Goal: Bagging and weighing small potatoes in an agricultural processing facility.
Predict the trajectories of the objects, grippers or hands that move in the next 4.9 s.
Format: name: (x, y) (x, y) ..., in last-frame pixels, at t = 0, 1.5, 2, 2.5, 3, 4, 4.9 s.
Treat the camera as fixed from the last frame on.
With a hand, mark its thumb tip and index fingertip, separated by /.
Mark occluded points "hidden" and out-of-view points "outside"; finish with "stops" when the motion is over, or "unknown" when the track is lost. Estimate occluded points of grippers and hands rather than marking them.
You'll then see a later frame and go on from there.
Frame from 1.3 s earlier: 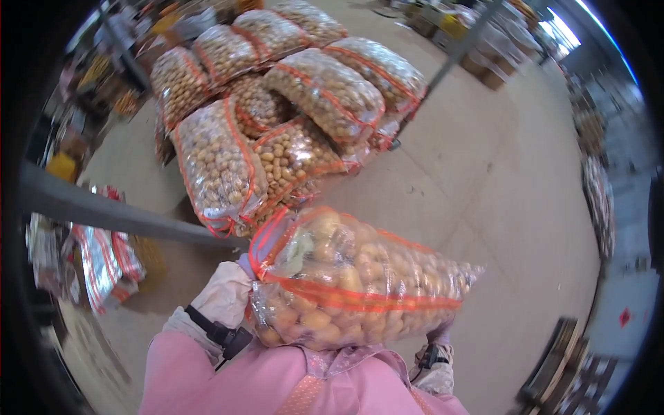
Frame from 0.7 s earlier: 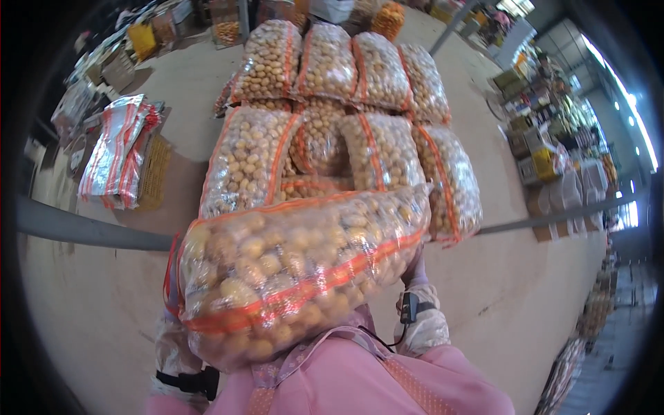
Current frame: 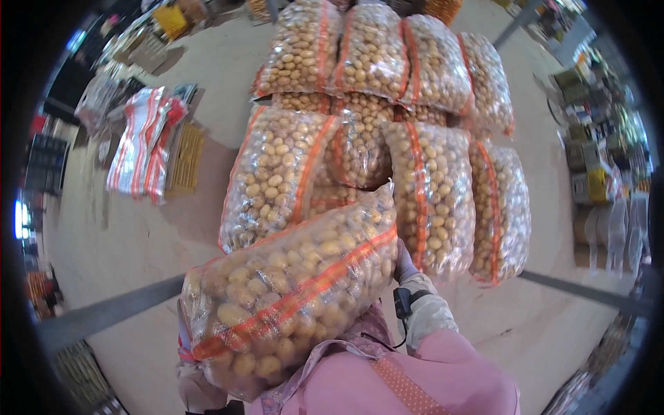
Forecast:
large full sack of potatoes with orange stripes: (290, 288) (356, 179) (360, 194) (364, 192) (366, 192) (358, 202) (351, 185)
left hand: (189, 296)/(201, 284) (346, 143)/(340, 117) (296, 275)/(305, 279) (319, 275)/(314, 260) (326, 263)/(312, 252) (295, 278)/(298, 274) (362, 225)/(365, 205)
right hand: (392, 237)/(379, 235) (403, 222)/(412, 207) (389, 210)/(400, 195) (402, 248)/(413, 233) (394, 254)/(418, 233) (394, 236)/(406, 218) (343, 117)/(346, 108)

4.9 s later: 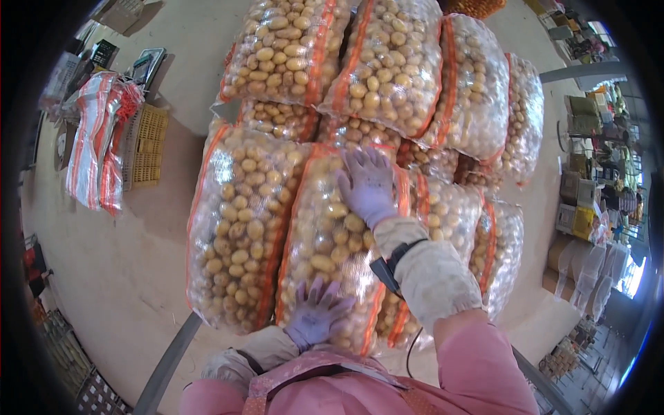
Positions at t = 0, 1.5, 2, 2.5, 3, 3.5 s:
large full sack of potatoes with orange stripes: (337, 244) (361, 253) stops
left hand: (346, 321)/(352, 300) (221, 387)/(220, 384) (154, 354)/(156, 348) (120, 297)/(121, 293) unknown
right hand: (343, 172)/(349, 153) (229, 357)/(232, 348) (147, 321)/(152, 314) (166, 252)/(171, 247) (190, 258)/(194, 252) (211, 25)/(220, 33)

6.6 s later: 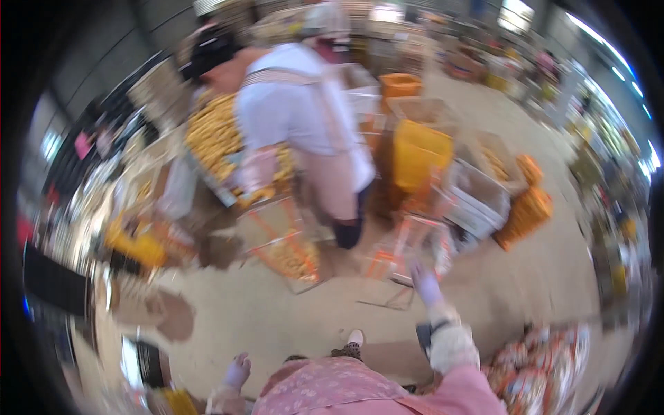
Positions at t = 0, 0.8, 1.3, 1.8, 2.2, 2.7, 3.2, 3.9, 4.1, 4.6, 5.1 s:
partly filled clear bag of potatoes with orange stripes: hidden (419, 210) (419, 210) (419, 210) (419, 212) (411, 221) (454, 239) (450, 317) (427, 320) (329, 305) (248, 281)
left hand: (247, 361)/(246, 355) (249, 305)/(251, 304) (343, 294)/(344, 289) (356, 284)/(358, 278) (315, 339)/(314, 335) (407, 377)/(401, 378) (401, 386)/(397, 387) outside outside (210, 400)/(214, 400) (159, 348)/(162, 349)
right hand: (413, 273)/(413, 263) (404, 323)/(405, 319) (429, 302)/(431, 300) (467, 243)/(467, 243) (442, 208)/(451, 210) (434, 228)/(435, 233) (478, 234)/(477, 236) (476, 316)/(473, 316) (445, 336)/(448, 337) (338, 330)/(347, 333) (241, 288)/(241, 291)

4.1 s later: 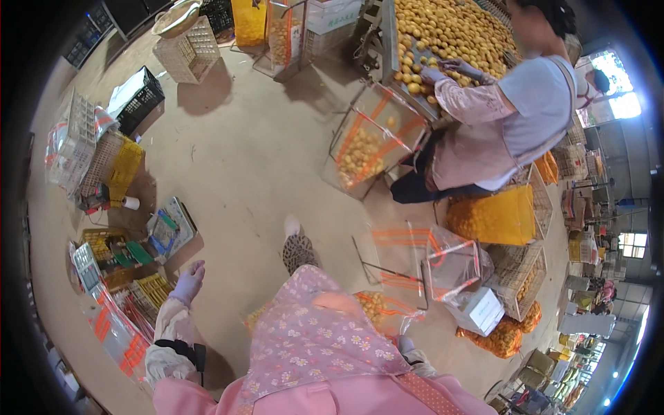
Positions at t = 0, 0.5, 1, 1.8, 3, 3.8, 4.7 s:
partly filled clear bag of potatoes with orange stripes: (382, 310) (339, 216) (303, 128) (331, 25) (269, 9) (277, 25) (333, 11)
left hand: (203, 269)/(203, 264) (156, 188)/(159, 191) (162, 100)/(163, 103) (341, 6)/outside outside outside outside
right hand: (388, 338)/(388, 340) (336, 246)/(339, 255) (305, 126)/(303, 129) outside (316, 10)/(317, 9) (348, 34)/(336, 38) outside

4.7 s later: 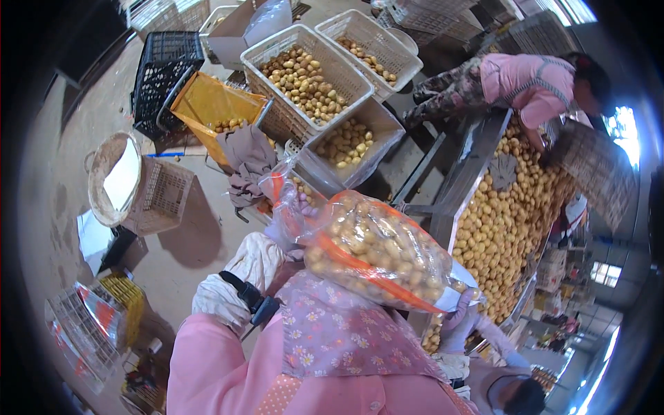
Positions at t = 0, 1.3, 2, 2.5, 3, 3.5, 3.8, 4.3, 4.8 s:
partly filled clear bag of potatoes with orange stripes: (371, 247) (357, 237) (357, 234) (356, 238) (354, 239) stops
left hand: (294, 189)/(300, 197) (283, 206)/(304, 204) (309, 213)/(310, 210) (309, 218)/(307, 215) (327, 224)/(325, 216) (329, 227)/(333, 223) (298, 215)/(309, 210) (317, 225)/(321, 224) (331, 222)/(331, 210)
right hand: (472, 294)/(465, 283) (444, 286)/(443, 287) (440, 283)/(436, 283) (429, 289)/(432, 287) (431, 290)/(427, 289) (426, 323)/(423, 320) (416, 318)/(421, 315) (423, 313)/(421, 310) (423, 307)/(415, 305)

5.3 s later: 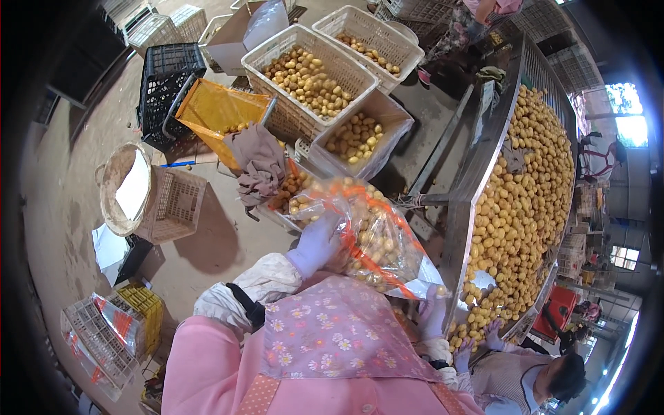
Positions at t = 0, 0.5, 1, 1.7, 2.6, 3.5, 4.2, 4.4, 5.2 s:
partly filled clear bag of potatoes with orange stripes: (365, 232) (360, 225) (364, 223) (363, 228) (397, 278) (383, 232) (377, 204) (371, 212) (372, 210)
left hand: (336, 231)/(341, 219) (372, 255)/(380, 243) (379, 273)/(392, 263) (383, 275)/(394, 262) (393, 333)/(399, 331) (395, 214)/(393, 213) (341, 279)/(340, 274) (309, 292)/(311, 289) (217, 323)/(212, 324)
right hand: (436, 289)/(432, 284) (413, 264)/(409, 259) (422, 224)/(423, 216) (349, 198)/(344, 196) (473, 250)/(464, 248) (433, 267)/(428, 264) (415, 227)/(411, 223) (400, 247)/(399, 245) (330, 234)/(330, 230)

